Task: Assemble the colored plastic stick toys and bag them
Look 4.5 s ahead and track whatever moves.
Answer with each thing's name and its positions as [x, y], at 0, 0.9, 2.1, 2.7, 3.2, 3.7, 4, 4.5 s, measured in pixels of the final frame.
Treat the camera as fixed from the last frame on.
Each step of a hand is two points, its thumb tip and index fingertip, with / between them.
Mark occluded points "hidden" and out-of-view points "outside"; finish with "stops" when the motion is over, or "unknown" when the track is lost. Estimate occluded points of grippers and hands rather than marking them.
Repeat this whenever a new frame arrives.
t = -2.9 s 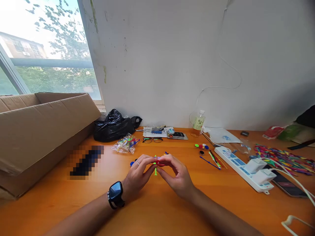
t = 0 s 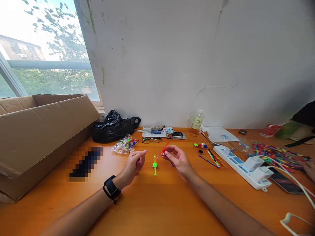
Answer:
red stick toy with disc: [164, 151] [163, 161] [163, 164] stops
left hand: [147, 152]/[138, 164] [151, 154]/[142, 165] [152, 160]/[147, 166] [151, 167]/[150, 171] [151, 167]/[151, 171] [150, 166]/[151, 170] [147, 159]/[147, 165] [139, 150]/[140, 154]
right hand: [166, 152]/[166, 150] [161, 161]/[163, 159] [167, 164]/[163, 166] [164, 167]/[162, 168] [163, 169]/[162, 168] [164, 167]/[162, 166] [167, 164]/[162, 165] [167, 168]/[161, 170]

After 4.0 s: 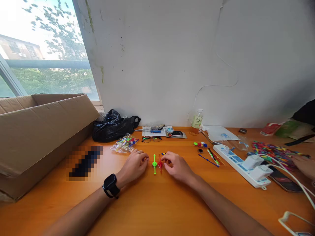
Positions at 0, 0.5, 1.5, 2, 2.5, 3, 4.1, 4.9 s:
green stick toy with disc: [155, 164] [155, 164] [155, 164] [155, 164] [157, 161] [156, 156] stops
black plastic disc: hidden hidden hidden [141, 155] [142, 156] [148, 165] [156, 171] [156, 170]
left hand: [146, 158]/[147, 164] [139, 149]/[139, 153] [138, 158]/[138, 161] [142, 157]/[142, 158] [143, 158]/[143, 160] [150, 168]/[148, 171] [156, 175]/[157, 175] [155, 173]/[157, 173]
right hand: [166, 163]/[161, 164] [166, 167]/[161, 169] [173, 157]/[170, 156] [165, 157]/[163, 154] [157, 176]/[152, 169] [162, 167]/[153, 157] [177, 159]/[177, 159] [175, 155]/[176, 156]

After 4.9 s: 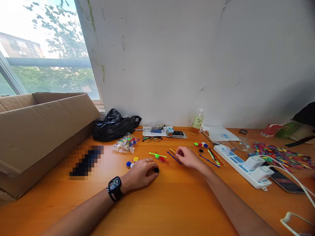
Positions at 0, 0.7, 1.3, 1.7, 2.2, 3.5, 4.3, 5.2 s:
black plastic disc: [157, 170] [157, 171] [160, 176] [160, 176] [160, 176] [156, 167] [156, 160] [157, 163]
black plastic stick: [176, 155] [164, 154] [158, 159] [157, 158] [157, 154] [165, 151] [158, 161] [156, 163]
left hand: [156, 173]/[158, 173] [159, 174]/[157, 173] [158, 165]/[159, 161] [154, 159]/[154, 160] [152, 151]/[148, 161] [159, 171]/[158, 168] [159, 167]/[157, 159] [160, 166]/[160, 161]
right hand: [175, 155]/[177, 156] [163, 155]/[162, 154] [159, 161]/[161, 161] [160, 159]/[161, 161] [164, 151]/[167, 158] [166, 150]/[163, 156] [159, 163]/[158, 163] [159, 163]/[157, 162]

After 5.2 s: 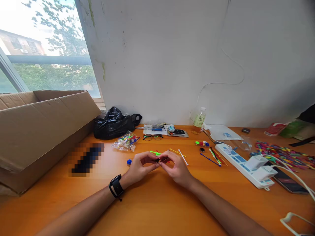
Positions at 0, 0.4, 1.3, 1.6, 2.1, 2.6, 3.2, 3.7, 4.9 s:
black plastic disc: [157, 161] [157, 161] [156, 162] [157, 163] [157, 166] [154, 160] [153, 152] stops
black plastic stick: [157, 162] [155, 162] [154, 165] [155, 165] [156, 167] [154, 161] [152, 152] stops
left hand: [161, 165]/[161, 160] [157, 164]/[159, 159] [156, 166]/[158, 165] [156, 167]/[156, 168] [155, 168]/[153, 171] [156, 163]/[157, 161] [157, 159]/[155, 154] [155, 156]/[153, 151] [157, 157]/[155, 155]
right hand: [160, 162]/[158, 160] [160, 163]/[157, 160] [163, 169]/[156, 163] [163, 171]/[155, 164] [160, 171]/[156, 167] [160, 166]/[156, 160] [163, 153]/[161, 152] [173, 144]/[181, 164] [171, 146]/[172, 161]

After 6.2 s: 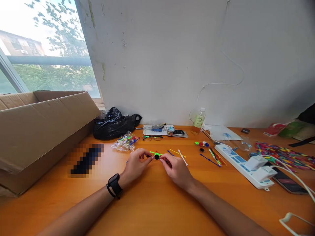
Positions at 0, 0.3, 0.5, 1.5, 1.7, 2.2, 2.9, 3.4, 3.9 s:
left hand: [153, 156]/[152, 157] [153, 157]/[151, 159] [151, 154]/[150, 156] [145, 155]/[145, 158] [143, 157]/[142, 160] [145, 158]/[146, 163] [147, 153]/[144, 160] [147, 158]/[142, 161] [148, 162]/[144, 164]
right hand: [162, 160]/[160, 161] [162, 160]/[160, 160] [162, 159]/[160, 159] [162, 165]/[159, 168] [160, 170]/[155, 169] [161, 171]/[157, 169] [158, 174]/[152, 166] [172, 153]/[172, 146] [176, 157]/[171, 155]

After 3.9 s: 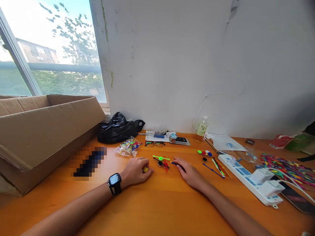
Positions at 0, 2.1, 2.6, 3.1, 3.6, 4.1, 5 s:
blue plastic stick: [178, 165] [180, 172] [179, 173] [180, 170] [179, 166] [179, 169] [176, 167]
yellow plastic stick: hidden [179, 170] [178, 171] [179, 171] [179, 168] [178, 167] [176, 163]
white plastic stick: [185, 166] [185, 166] [186, 175] [184, 173] [181, 171] [178, 168] [177, 161]
blue plastic disc: hidden hidden hidden [136, 176] [143, 177] [145, 174] [150, 168]
yellow plastic disc: [146, 169] [153, 173] [155, 175] stops
left hand: [149, 169]/[145, 171] [153, 177]/[150, 178] [155, 178]/[155, 176] [141, 193]/[149, 174] [148, 189]/[149, 175] unknown

